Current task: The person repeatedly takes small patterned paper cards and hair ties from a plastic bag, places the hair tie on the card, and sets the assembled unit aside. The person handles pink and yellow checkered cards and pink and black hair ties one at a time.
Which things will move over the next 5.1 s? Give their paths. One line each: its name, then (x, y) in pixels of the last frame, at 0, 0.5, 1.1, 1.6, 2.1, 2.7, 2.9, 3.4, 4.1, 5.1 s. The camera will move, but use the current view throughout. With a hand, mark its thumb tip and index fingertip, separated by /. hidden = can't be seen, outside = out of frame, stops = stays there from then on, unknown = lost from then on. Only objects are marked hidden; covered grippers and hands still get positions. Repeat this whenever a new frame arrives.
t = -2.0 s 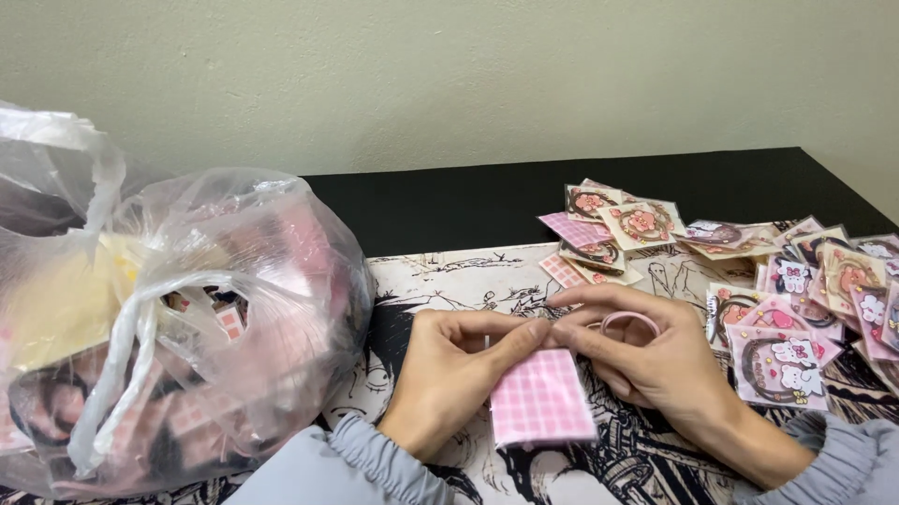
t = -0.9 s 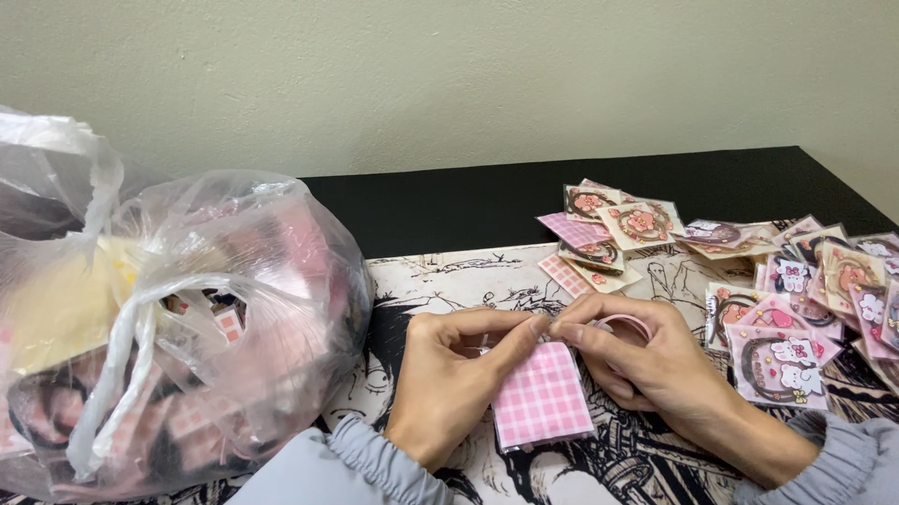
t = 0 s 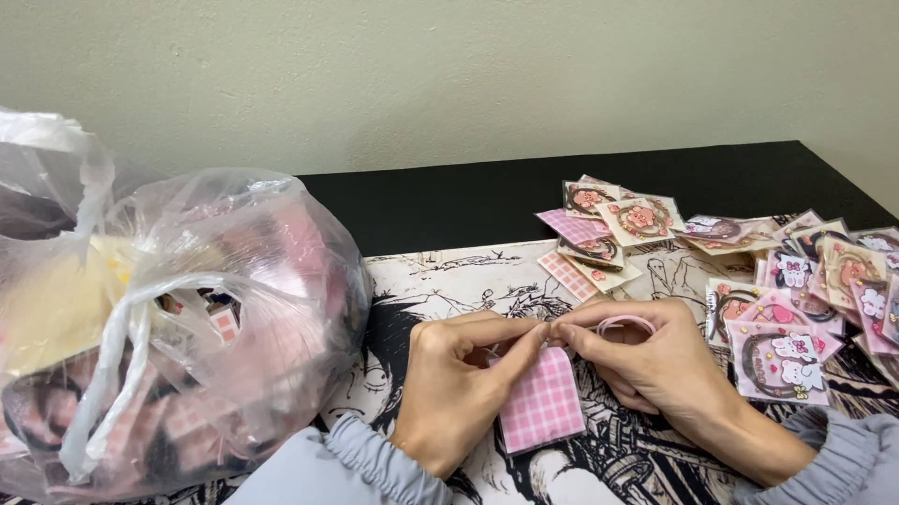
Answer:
pink checkered card packet: (539, 400) (533, 389) (537, 400) (537, 394) (506, 362) (488, 323) (488, 323) (507, 333) (535, 365) (524, 345)
pink hair ties: (627, 328) (631, 321) (626, 335) (631, 326) (624, 323) (593, 468) outside (609, 317) (594, 363) (588, 352)
left hand: (546, 333)/(551, 322) (536, 325)/(540, 314) (546, 338)/(550, 320) (538, 326)/(545, 318) (514, 306)/(511, 295) (498, 285)/(484, 267) (500, 290)/(489, 270) (520, 325)/(510, 288) (558, 375)/(549, 291) (541, 337)/(530, 273)
right hand: (563, 331)/(551, 333) (569, 325)/(556, 326) (561, 335)/(552, 326) (567, 324)/(557, 318) (567, 318)/(550, 305) outside outside (628, 270)/(598, 274) (569, 343)/(553, 340) (562, 350)/(548, 340)

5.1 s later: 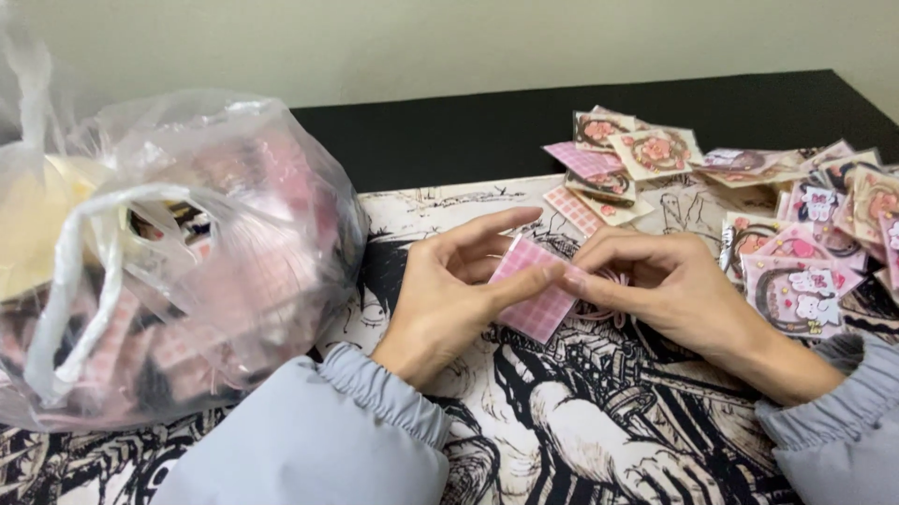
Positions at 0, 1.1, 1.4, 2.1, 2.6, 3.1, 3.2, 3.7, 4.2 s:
pink checkered card packet: (534, 288) (507, 271) (518, 282) (537, 282) (532, 278) (531, 278) (532, 281) (525, 276) (541, 301)
pink hair ties: (601, 295) (574, 294) (573, 292) (573, 288) (573, 284) hidden hidden hidden hidden
left hand: (554, 277)/(542, 211) (506, 229)/(503, 217) (517, 238)/(517, 225) (541, 263)/(546, 228) (543, 274)/(539, 218) (550, 274)/(546, 208) (558, 292)/(553, 209) (549, 273)/(544, 204) (541, 258)/(559, 243)
right hand: (574, 292)/(559, 283) (588, 275)/(566, 270) (573, 332)/(555, 316) (584, 288)/(545, 278) (586, 273)/(542, 274) (596, 288)/(547, 270) (601, 302)/(540, 283) (604, 304)/(539, 300) (591, 323)/(530, 295)

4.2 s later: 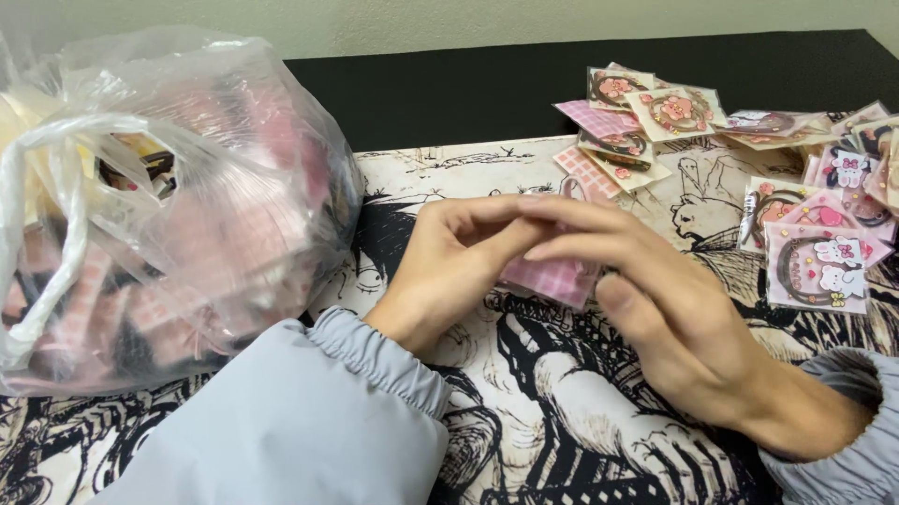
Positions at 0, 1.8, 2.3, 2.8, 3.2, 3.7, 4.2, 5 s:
pink checkered card packet: (549, 267) outside (128, 85) hidden hidden hidden hidden hidden
yellow checkered card packet: (635, 171) hidden hidden hidden hidden (626, 153) (538, 202) (507, 214)
black hair ties: hidden hidden hidden hidden hidden hidden (535, 201) (504, 212)
right hand: (607, 288)/(538, 259) outside (145, 52)/(114, 40) outside (609, 219)/(603, 151) (632, 210)/(624, 174) (562, 305)/(530, 263) (553, 233)/(547, 209)

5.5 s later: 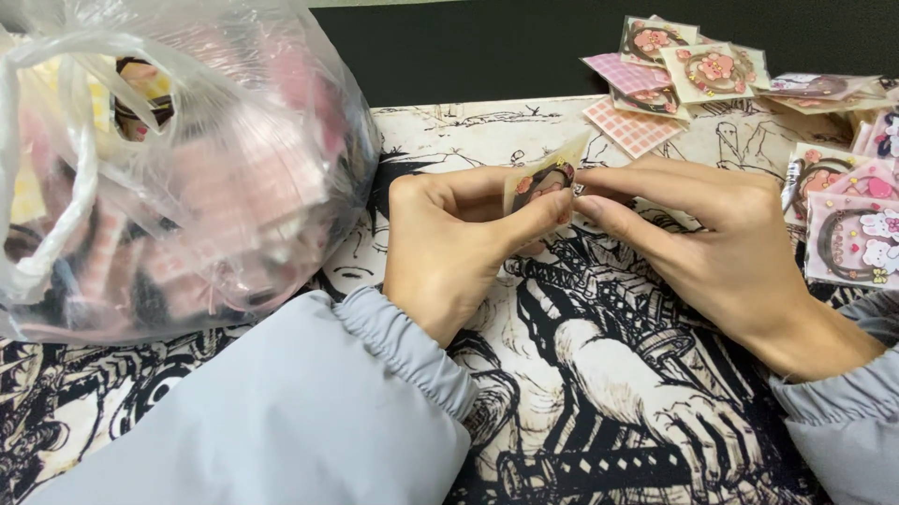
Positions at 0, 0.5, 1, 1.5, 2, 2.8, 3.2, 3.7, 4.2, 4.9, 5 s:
yellow checkered card packet: (544, 189) (566, 195) (569, 172) (578, 170) (578, 161) (571, 189) (560, 173) (567, 192) (550, 187) (573, 205) (571, 206)
black hair ties: (545, 187) (569, 195) (569, 169) hidden hidden hidden hidden (622, 186) (688, 150) (673, 205) (673, 205)
left hand: (569, 197)/(567, 190) (592, 213)/(593, 187) (570, 197)/(576, 165) (586, 191)/(532, 95) (583, 195)/(578, 152) (566, 198)/(557, 158) (534, 175)/(519, 153) (529, 189)/(525, 164) (511, 182)/(491, 138) (535, 191)/(506, 125) (533, 184)/(508, 122)
right hand: (590, 212)/(580, 177) (596, 221)/(596, 181) (625, 166)/(601, 131) (620, 172)/(613, 143) (610, 189)/(605, 135) (602, 190)/(604, 129) (653, 165)/(645, 147) (650, 169)/(585, 177) (723, 112)/(692, 123) (595, 192)/(600, 234) (598, 198)/(590, 230)

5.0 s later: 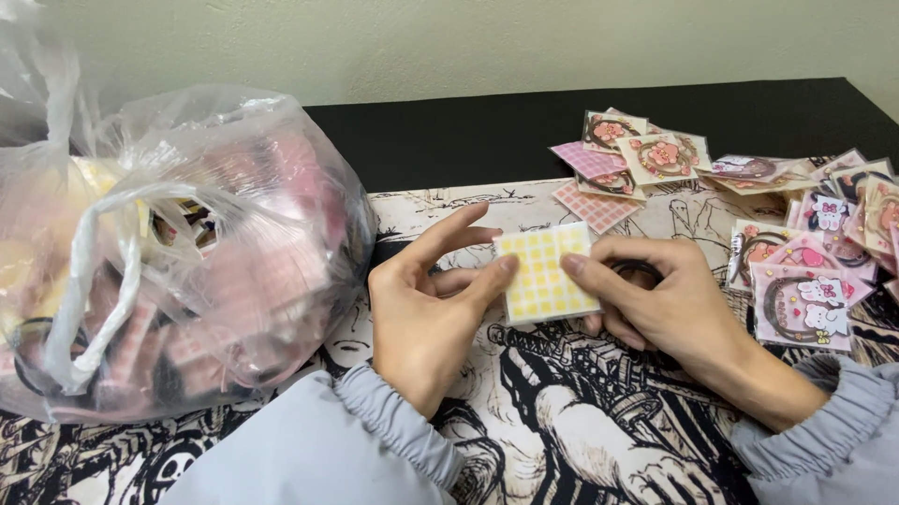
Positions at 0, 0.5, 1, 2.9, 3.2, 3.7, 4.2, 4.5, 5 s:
yellow checkered card packet: (548, 275) (534, 348) (519, 301) (520, 185) (306, 199) hidden hidden hidden hidden
black hair ties: (635, 272) (616, 312) (643, 273) hidden (304, 186) hidden hidden hidden hidden
yellow checkered card packet: (664, 156) (664, 156) (664, 156) (664, 156) (664, 156) (664, 156) (663, 183) (663, 201) (605, 241)
left hand: (513, 259)/(490, 205) (550, 285)/(551, 271) (505, 243)/(503, 236) (150, 163)/(45, 91) (113, 149)/(105, 53) unknown
right hand: (571, 267)/(567, 294) (543, 323)/(551, 349) (586, 263)/(562, 267) (580, 173)/(561, 178) (330, 196)/(310, 177) (592, 245)/(584, 211) (598, 253)/(597, 206) (635, 234)/(643, 182) (652, 228)/(649, 192)

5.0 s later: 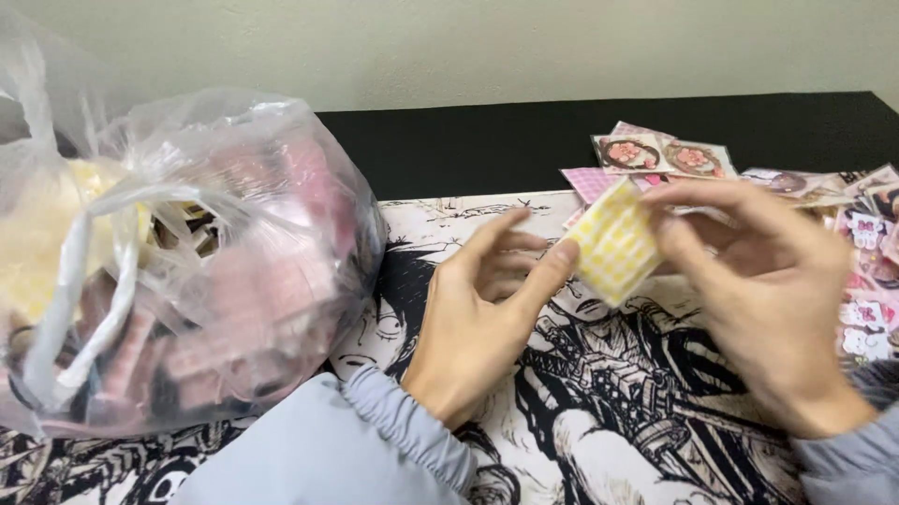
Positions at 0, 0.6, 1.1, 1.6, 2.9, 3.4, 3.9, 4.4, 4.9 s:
yellow checkered card packet: (615, 241) (565, 269) (567, 274) (562, 256) (558, 255) (560, 273) (551, 322) (532, 318) (547, 320)
brown hair ties: hidden hidden hidden (612, 235) hidden hidden (615, 303) (605, 317) (620, 286)
left hand: (571, 250)/(534, 206) (566, 267)/(578, 239) (574, 285)/(576, 245) (540, 260)/(539, 235) (528, 247)/(509, 203) (539, 251)/(511, 197) (562, 271)/(550, 240) (557, 263)/(561, 245) (554, 267)/(547, 241)
right hand: (661, 230)/(658, 195) (584, 291)/(578, 225) (592, 274)/(581, 236) (624, 240)/(662, 223) (604, 253)/(583, 274) (595, 269)/(580, 294) (571, 306)/(565, 335) (564, 325)/(562, 352) (586, 293)/(569, 304)

